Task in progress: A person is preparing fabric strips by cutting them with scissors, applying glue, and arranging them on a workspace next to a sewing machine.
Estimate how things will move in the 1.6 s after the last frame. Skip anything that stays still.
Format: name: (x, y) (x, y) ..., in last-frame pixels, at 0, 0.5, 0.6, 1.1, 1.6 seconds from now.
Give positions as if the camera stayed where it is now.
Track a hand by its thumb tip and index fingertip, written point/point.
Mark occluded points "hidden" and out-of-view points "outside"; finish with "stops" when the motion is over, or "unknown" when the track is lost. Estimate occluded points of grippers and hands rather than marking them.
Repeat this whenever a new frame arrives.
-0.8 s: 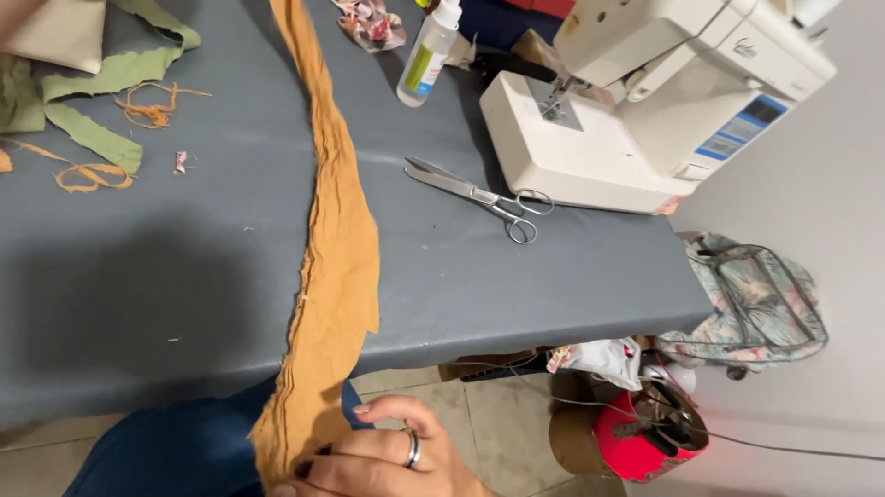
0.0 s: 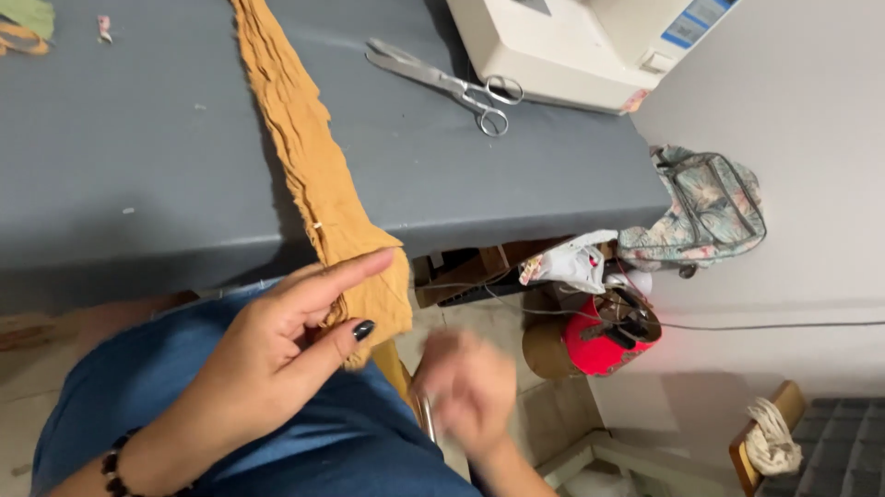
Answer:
long orange fabric strip: (315, 179) (331, 176) (337, 182) (368, 209) (2, 63)
left hand: (355, 327)/(391, 258) (324, 326)/(352, 304) (322, 329)/(347, 319) (390, 325)/(426, 302) (175, 206)/outside
right hand: (432, 419)/(410, 383) (407, 284)/(398, 298) (411, 280)/(401, 285) (425, 302)/(418, 270) (306, 125)/(293, 74)

